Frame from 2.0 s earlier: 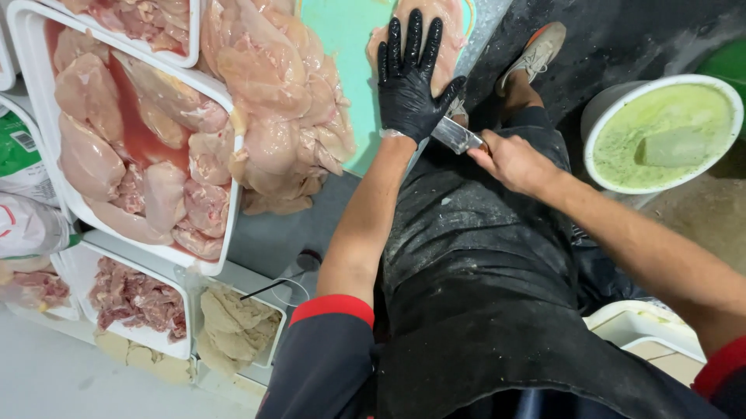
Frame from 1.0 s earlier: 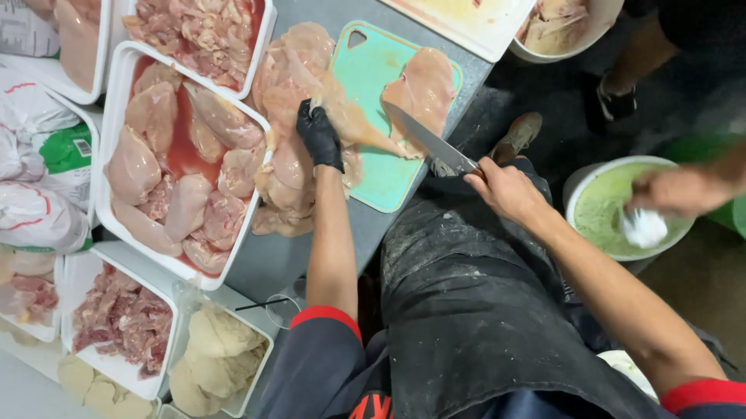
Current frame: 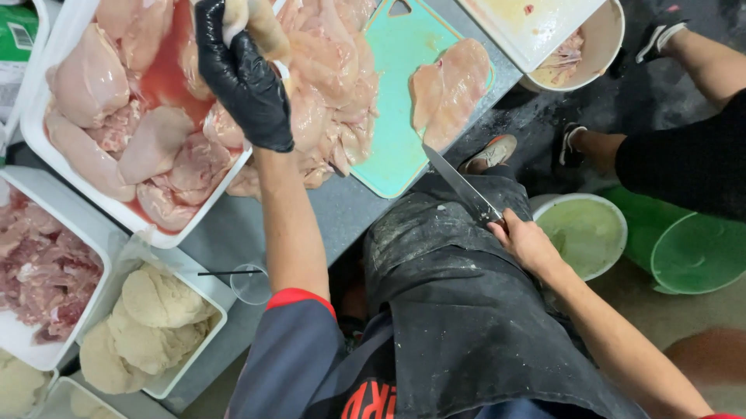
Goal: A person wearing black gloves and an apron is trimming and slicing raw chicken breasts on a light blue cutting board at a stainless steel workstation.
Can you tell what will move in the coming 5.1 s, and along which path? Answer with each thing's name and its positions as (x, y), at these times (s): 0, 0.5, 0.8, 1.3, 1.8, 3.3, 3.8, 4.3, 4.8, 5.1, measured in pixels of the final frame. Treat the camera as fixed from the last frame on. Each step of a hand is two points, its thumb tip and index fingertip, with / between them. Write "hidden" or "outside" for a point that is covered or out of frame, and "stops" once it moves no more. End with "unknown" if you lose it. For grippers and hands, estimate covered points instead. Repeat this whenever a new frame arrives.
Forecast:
large chef's knife: (466, 192) (493, 145) (514, 103) (504, 61) (488, 91) (468, 127) (468, 136) (453, 162) (474, 190) (486, 155)
raw chicken breast: (450, 88) (450, 88) (462, 81) (462, 82) (459, 84) (450, 93) (457, 103) (466, 106) (476, 109) (466, 99)
thin raw chicken slice: (259, 26) (348, 66) (348, 66) (348, 66) (348, 66) (348, 66) (348, 66) (348, 66) (348, 66) hidden
left hand: (236, 41)/(222, 10) (424, 145)/(422, 124) (473, 115)/(477, 79) (477, 102)/(479, 59) (474, 107)/(479, 65) (467, 118)/(461, 82) (469, 121)/(462, 87) unknown
right hand: (489, 226)/(506, 230) (513, 189)/(521, 206) (528, 140)/(524, 163) (510, 81)/(515, 102) (498, 108)/(507, 125) (477, 137)/(489, 143) (469, 141)/(480, 150) (475, 178)/(484, 189) (507, 214)/(518, 222) (511, 191)/(520, 201)

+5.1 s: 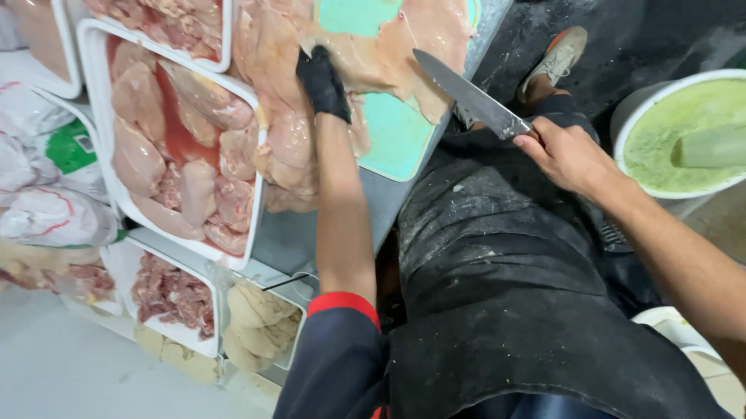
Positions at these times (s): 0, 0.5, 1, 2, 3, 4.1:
large chef's knife: (478, 102) (407, 98) (497, 40) (469, 20) (462, 57) (454, 79)
raw chicken breast: (431, 49) (431, 49) (417, 30) (421, 33) (419, 32) (418, 45)
thin raw chicken slice: (356, 61) (221, 74) (270, 73) stops
left hand: (320, 42)/(309, 31) (199, 94)/(167, 86) (445, 61)/(437, 20) (452, 47)/(434, 2) (455, 44)/(435, 1) (444, 66)/(421, 27)
right hand: (518, 138)/(537, 145) (446, 129)/(462, 128) (525, 84)/(544, 106) (490, 41)/(512, 53) (466, 68)/(488, 67) (466, 90)/(489, 89)

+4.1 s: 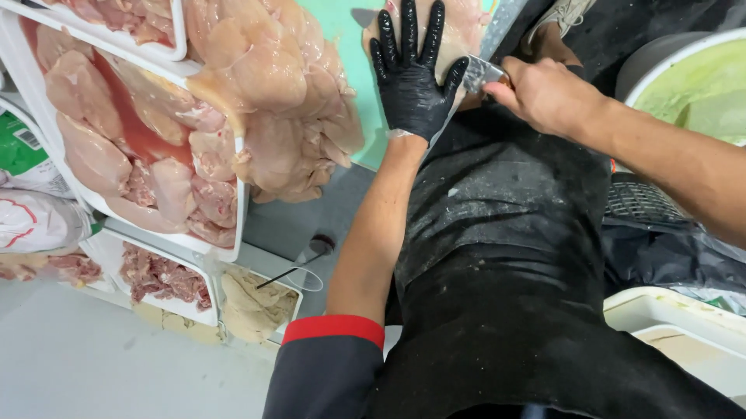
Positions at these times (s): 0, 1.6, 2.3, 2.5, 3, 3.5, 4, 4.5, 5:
large chef's knife: (474, 72) (486, 174) (401, 71) (443, 127) (466, 151) (549, 112) (570, 79) (476, 86) (432, 46)
raw chicken breast: (437, 37) (469, 69) (424, 47) (424, 47) (424, 47) (444, 29) (424, 64) (423, 48) (435, 30)
thin raw chicken slice: hidden hidden (340, 66) (343, 74) (229, 54) (244, 67) stops
left hand: (464, 56)/(439, 7) outside (296, 66)/(300, 47) (296, 80)/(295, 59) (288, 82)/(256, 55) outside (403, 71)/(386, 39) (419, 77)/(383, 46) (429, 57)/(376, 25)
right hand: (489, 88)/(515, 85) (530, 201)/(548, 197) (437, 117)/(459, 115) (476, 167)/(502, 165) (502, 192)/(530, 195) (567, 177)/(587, 197) (586, 152)/(609, 178) (516, 132)/(540, 139) (477, 94)/(501, 104)

